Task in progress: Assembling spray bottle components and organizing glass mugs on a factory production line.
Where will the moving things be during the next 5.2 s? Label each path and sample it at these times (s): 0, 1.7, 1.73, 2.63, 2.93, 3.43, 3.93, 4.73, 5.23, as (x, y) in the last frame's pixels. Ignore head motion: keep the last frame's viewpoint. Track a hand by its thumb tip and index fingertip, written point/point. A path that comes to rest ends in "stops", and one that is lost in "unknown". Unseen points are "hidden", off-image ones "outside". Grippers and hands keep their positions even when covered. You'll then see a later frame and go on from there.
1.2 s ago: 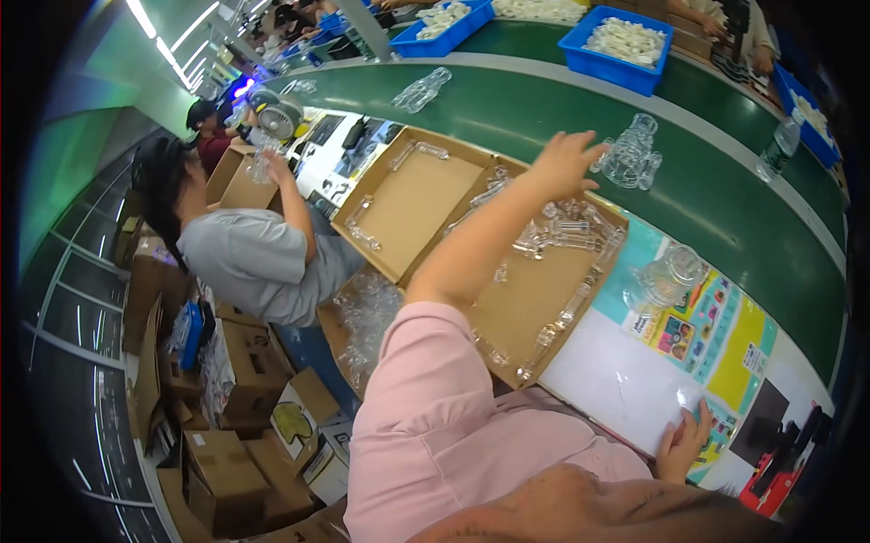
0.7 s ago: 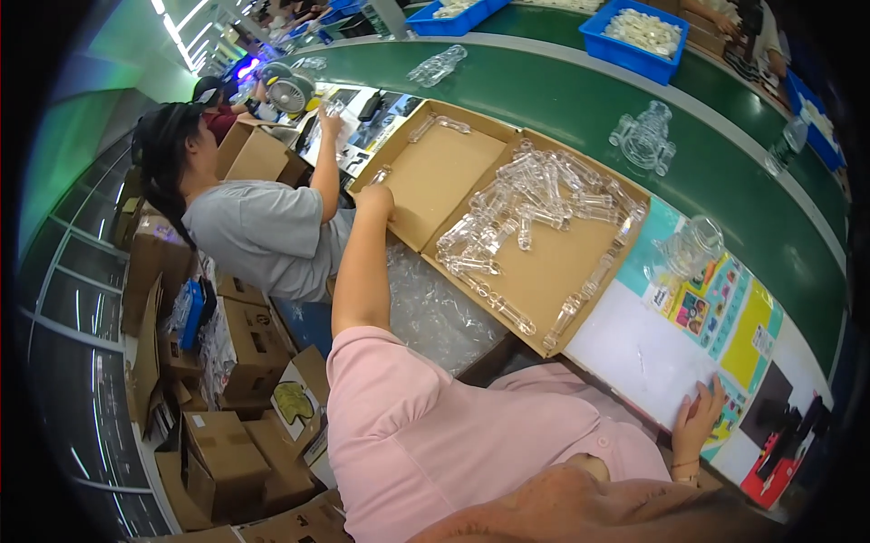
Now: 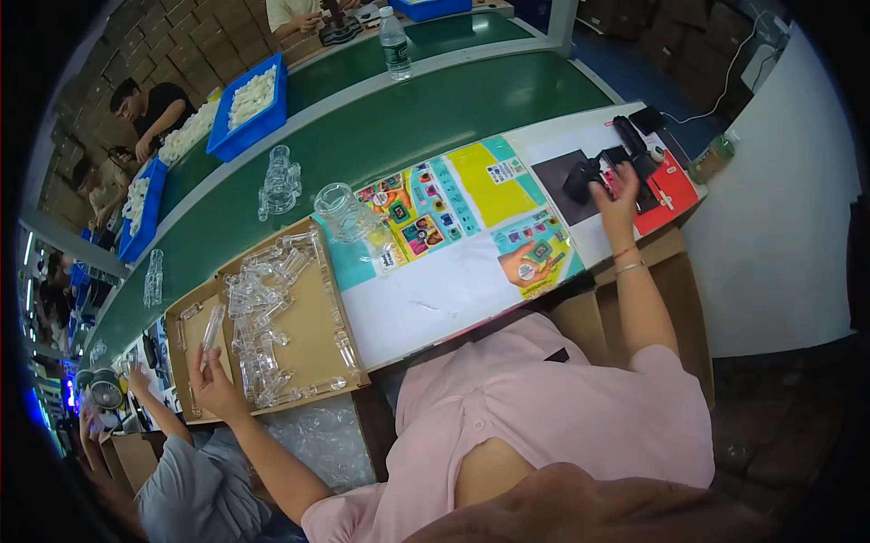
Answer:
black glue bottle: (587, 178) (581, 201) (577, 206) (531, 335) (533, 338) (535, 333) (537, 392) (552, 403) (544, 411)
clear ball-ended plastic rod: (212, 333) (447, 317) (444, 318) (445, 340) (450, 340) (447, 343) (437, 346) (457, 374) (456, 364)
left hand: (212, 354)/(202, 344) (430, 322)/(420, 297) (431, 325)/(419, 300) (453, 362)/(424, 342) (455, 365)/(427, 347) (446, 365)/(430, 352) (442, 364)/(429, 348) (462, 387)/(429, 357) (453, 376)/(416, 358)
right hand: (596, 184)/(623, 164) (617, 186)/(597, 178) (614, 187)/(592, 179) (548, 339)/(535, 291) (554, 344)/(536, 293) (551, 336)/(538, 292) (540, 416)/(548, 378) (564, 433)/(572, 397) (552, 427)/(563, 410)

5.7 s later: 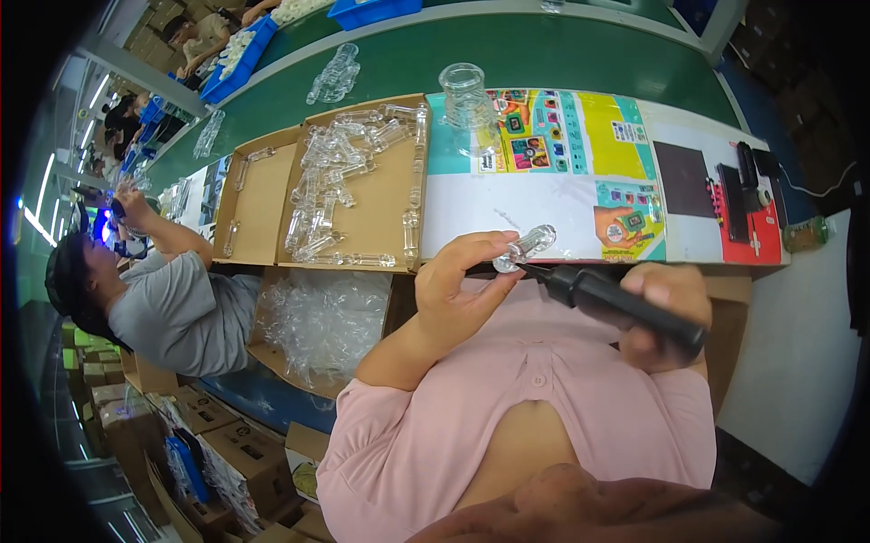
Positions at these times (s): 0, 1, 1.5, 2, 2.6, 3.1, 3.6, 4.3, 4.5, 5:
black glue bottle: (625, 307) (630, 197) (642, 204) (638, 276) (626, 291) (632, 272) (602, 329) (617, 343) (617, 343) (596, 358)
clear ball-ended plastic rod: (525, 248) (480, 181) stops
clear ball-ended plastic rod: (411, 236) (414, 232) (483, 218) (542, 232) (542, 235) (544, 240) (526, 236) (542, 279) (543, 278) (536, 258)
left hand: (518, 270)/(505, 240) (413, 229)/(403, 207) (469, 231)/(459, 204) (525, 272)/(501, 240) (524, 275)/(501, 244) (526, 280)/(512, 251) (513, 269)/(506, 241) (523, 294)/(517, 249) (525, 296)/(521, 251) (521, 283)/(505, 244)
right hand: (627, 347)/(651, 286) (652, 185)/(635, 179) (668, 189)/(640, 186) (657, 300)/(660, 236) (628, 314)/(649, 261) (650, 282)/(647, 234) (598, 344)/(622, 313) (614, 390)/(650, 340) (609, 385)/(648, 342) (596, 359)/(615, 363)

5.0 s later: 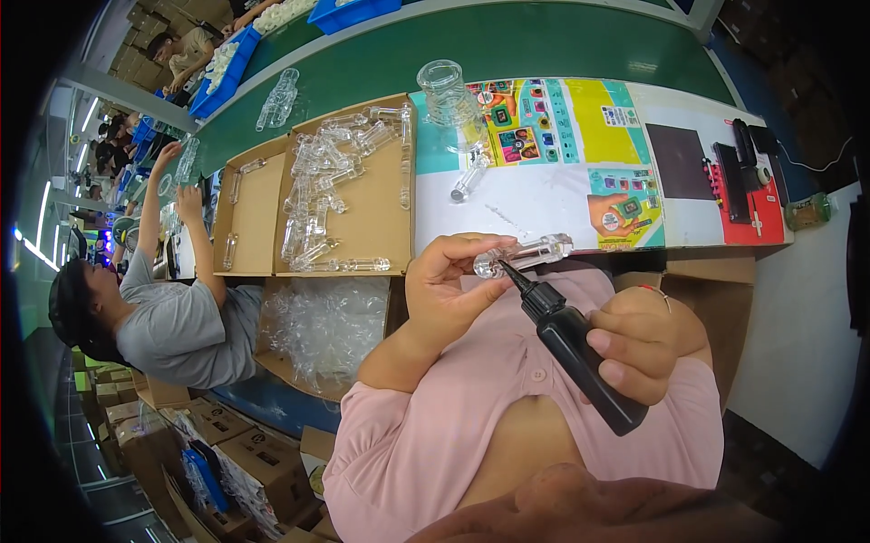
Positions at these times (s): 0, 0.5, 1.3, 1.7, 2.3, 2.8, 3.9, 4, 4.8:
black glue bottle: (587, 357) (590, 345) (728, 163) (690, 121) stops
clear ball-ended plastic rod: (525, 254) (506, 239) (530, 240) (546, 237) (543, 223) (594, 199) (573, 251) (572, 260) (530, 233)
large clear hollow molded body: (447, 98) (447, 98) (447, 98) (447, 98) (447, 98) (447, 98) (511, 211) (512, 215) (552, 326)
left hand: (509, 282)/(490, 243) (501, 271)/(487, 246) (516, 243)/(511, 213) (534, 234)/(531, 207) (534, 207)/(538, 195) (469, 133)/(418, 84) (515, 290)/(497, 195) (517, 291)/(502, 195) (525, 358)/(544, 298)
right hand: (588, 357)/(604, 364) (591, 361)/(611, 349) (725, 156)/(730, 145) (682, 116)/(698, 115) (697, 153)/(717, 136) (616, 178)/(605, 157) (578, 257)/(582, 216) (581, 271)/(585, 223) (566, 299)/(528, 274)

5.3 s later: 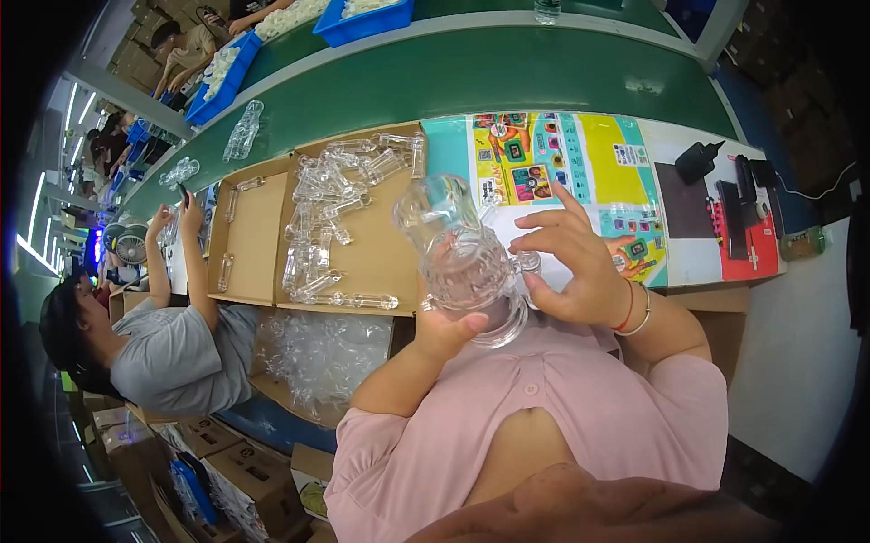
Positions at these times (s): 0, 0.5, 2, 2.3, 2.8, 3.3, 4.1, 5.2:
clear ball-ended plastic rod: (480, 218) (480, 218) (539, 284) (549, 300) (560, 304) (571, 308) hidden hidden
clear ball-ended plastic rod: (526, 271) (456, 222) (438, 322) (444, 327) (459, 320) (474, 313) hidden hidden
large clear hollow molded body: (462, 261) (433, 260) (477, 275) (485, 282) (560, 380) (522, 280) (519, 152) (429, 82)
left hand: (480, 320)/(449, 236) (466, 335)/(418, 250) (487, 336)/(457, 259) (491, 345)/(466, 262) (524, 400)/(539, 341) (517, 338)/(498, 266) (499, 172)/(490, 123) (356, 255)/(344, 240)
right hand: (537, 276)/(523, 249) (491, 306)/(500, 248) (545, 297)/(527, 260) (552, 317)/(532, 275) (608, 353)/(529, 312) (579, 218)/(525, 223) (612, 239)/(613, 214) (606, 253)/(610, 237)

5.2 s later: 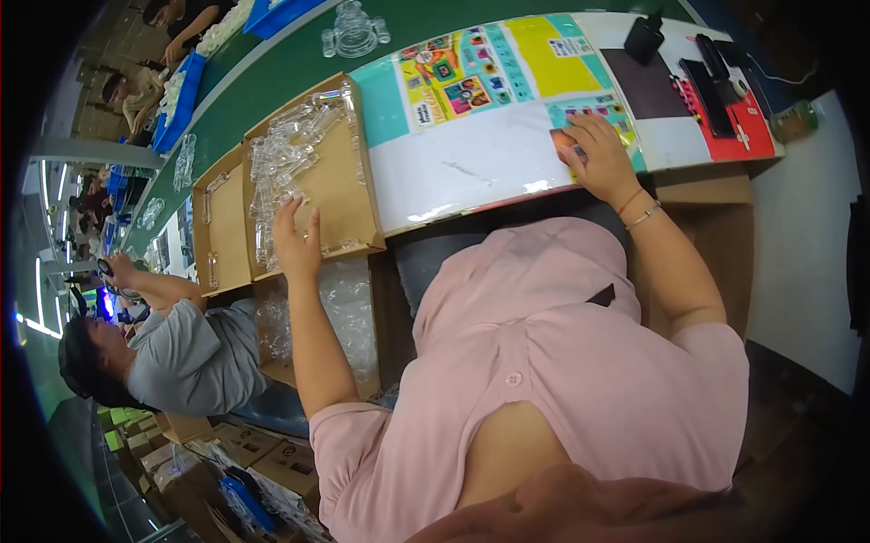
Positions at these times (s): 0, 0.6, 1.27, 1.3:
left hand: (315, 213)/(302, 202) (298, 217)/(299, 214) (306, 320)/(271, 331) (312, 337)/(278, 351)

